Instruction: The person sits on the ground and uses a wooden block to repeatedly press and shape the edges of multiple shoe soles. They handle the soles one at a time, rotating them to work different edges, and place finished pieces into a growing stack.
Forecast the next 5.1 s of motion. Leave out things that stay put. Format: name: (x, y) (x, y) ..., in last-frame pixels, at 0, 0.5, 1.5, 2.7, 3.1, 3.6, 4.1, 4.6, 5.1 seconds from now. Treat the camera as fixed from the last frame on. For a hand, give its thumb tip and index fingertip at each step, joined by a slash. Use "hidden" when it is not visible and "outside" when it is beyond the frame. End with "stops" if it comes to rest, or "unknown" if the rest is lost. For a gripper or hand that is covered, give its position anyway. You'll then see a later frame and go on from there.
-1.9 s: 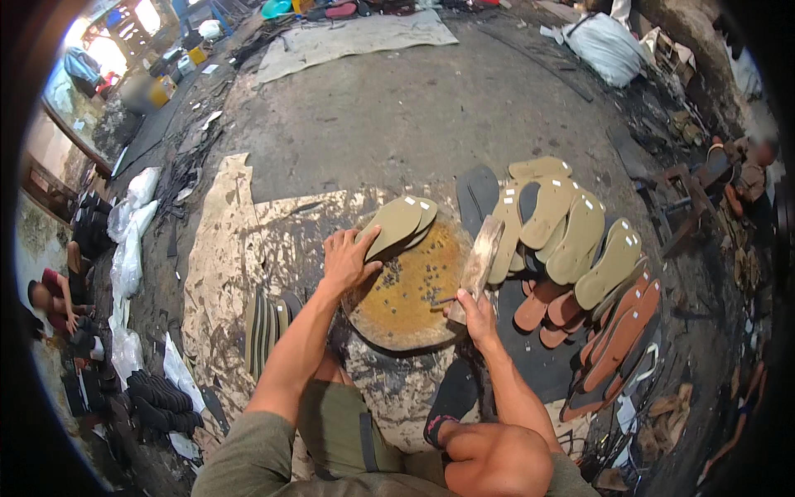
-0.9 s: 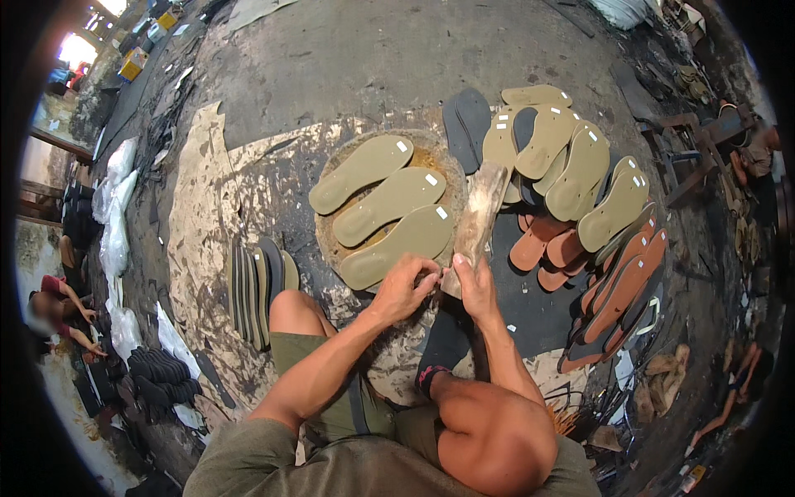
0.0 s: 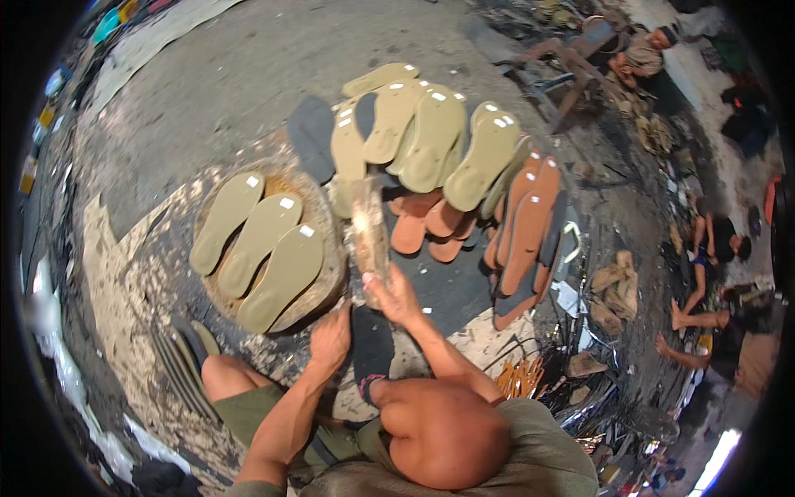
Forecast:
wooden block: (368, 236) (360, 235) (350, 251) (351, 251) (355, 257) (382, 42) (326, 232) (314, 206) (267, 196)
metal hole punch: (331, 300) (333, 305) (294, 243) (317, 252) (270, 207) (278, 209) (256, 218) (236, 192) (215, 215)
left hand: (342, 320)/(347, 301) (341, 311)/(332, 305) (304, 245)/(299, 243) (320, 261)/(316, 256) (273, 204)/(272, 206) (287, 215)/(285, 215) (262, 211)/(266, 211) (242, 195)/(242, 195) (254, 198)/(250, 194)
right hand: (369, 277)/(373, 266) (366, 272)/(366, 261) (357, 272)/(352, 273) (372, 282)/(376, 295) (372, 279)/(367, 294) (403, 79)/(371, 96) (340, 251)/(343, 265) (324, 221)/(328, 246) (282, 219)/(300, 226)

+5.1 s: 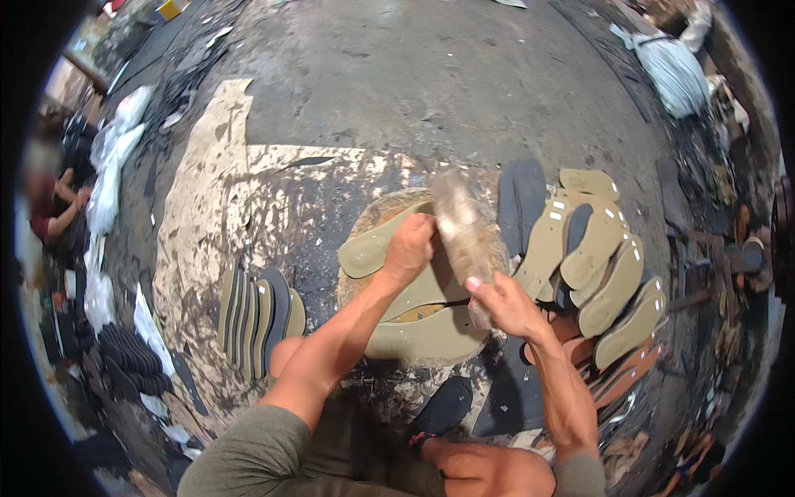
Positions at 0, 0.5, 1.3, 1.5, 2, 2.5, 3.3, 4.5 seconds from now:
wooden block: (462, 242) (469, 250) (431, 262) (440, 260) (411, 282) (460, 277) (452, 310) (608, 460)
metal hole punch: (391, 214) (355, 220) (342, 222) (368, 237) (377, 258) (387, 267) (396, 269) (405, 292)
left hand: (442, 228)/(440, 220) (362, 221)/(364, 222) (357, 227)/(360, 227) (377, 245)/(374, 242) (392, 259)/(389, 249) (393, 266)/(394, 267) (403, 281)/(398, 273) (407, 301)/(403, 293)
right hand: (471, 282)/(470, 287) (474, 276)/(461, 292) (444, 287)/(438, 292) (450, 285)/(440, 303) (423, 310)/(437, 308) (469, 303)/(455, 323) (459, 335)/(453, 341) (533, 451)/(527, 381)

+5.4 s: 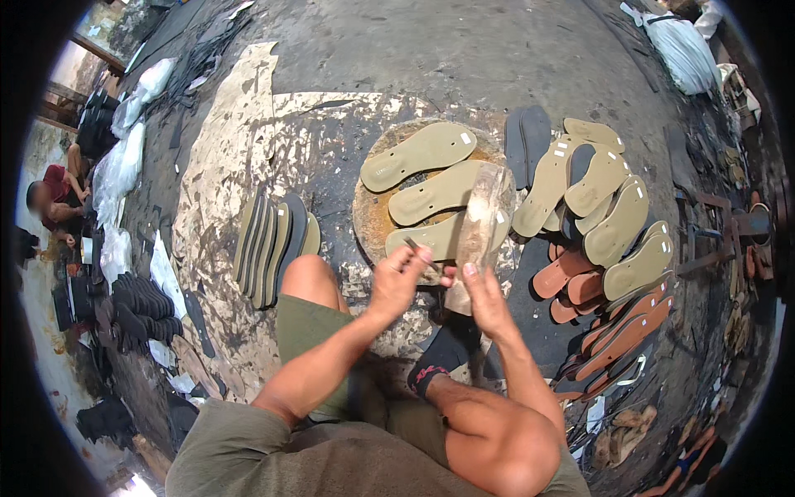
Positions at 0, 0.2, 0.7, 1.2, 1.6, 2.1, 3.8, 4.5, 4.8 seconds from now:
wooden block: (478, 236) (471, 235) (524, 200) (470, 260) (469, 270) (443, 271) hidden (508, 225) (504, 227)
metal hole punch: (421, 255) (423, 256) (414, 215) (420, 219) (413, 236) hidden hidden (466, 264) (458, 265)
olive sandal sole: (419, 154) (419, 154) (419, 154) (419, 154) (419, 154) (419, 154) (598, 186) hidden hidden
olive sandal sole: (443, 191) (443, 191) (443, 191) (443, 191) (443, 191) (443, 191) (615, 188) hidden hidden
olive sandal sole: (446, 237) (446, 237) (446, 237) (446, 237) (446, 237) (446, 237) (582, 180) (628, 234) (628, 234)
olive sandal sole: hidden hidden hidden hidden hidden hidden hidden (277, 247) (278, 205)
olive sandal sole: hidden hidden hidden hidden hidden hidden hidden (267, 247) (272, 202)
olive sandal sole: hidden hidden hidden hidden hidden hidden hidden (254, 247) (264, 198)
left hand: (426, 252)/(428, 253) (426, 248)/(429, 247) (419, 220)/(420, 221) (428, 230)/(427, 220) (418, 243)/(417, 239) (427, 258)/(428, 247) (546, 212)/(542, 150) (267, 270)/(245, 245) (284, 246)/(261, 207)
right hand: (468, 262)/(458, 258) (461, 265)/(456, 261) (528, 240)/(506, 241) (468, 292)/(460, 303) (474, 291)/(463, 304) (452, 309)/(465, 295) (473, 243)/(462, 247) (494, 245)/(482, 254) (487, 249)/(477, 251)

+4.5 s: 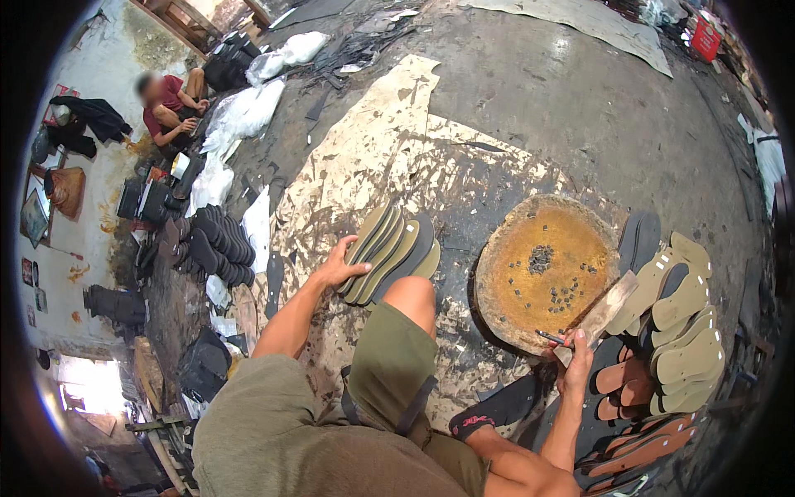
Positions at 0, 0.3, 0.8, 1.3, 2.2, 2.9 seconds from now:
wooden block: (599, 317) (595, 317) (597, 318) (584, 298) (575, 341) (567, 346)
metal hole punch: (551, 338) (544, 337) (540, 333) (545, 353) (562, 297) (556, 304)
olive sandal sole: (386, 255) (411, 221) (551, 225) stops
olive sandal sole: (375, 250) (405, 215) (552, 265) (538, 265) stops
olive sandal sole: (364, 245) (401, 209) (561, 264) (531, 312) stops
left hand: (368, 271)/(353, 238) (400, 258)/(392, 214) (525, 277)/(546, 251) (539, 362)/(548, 345) (564, 308)/(564, 303) (556, 306)/(556, 306)
right hand: (581, 330)/(568, 334) (573, 332)/(563, 330) (574, 333)/(565, 329) (565, 339)/(577, 332) (569, 355)/(555, 355) (561, 371)/(545, 375)

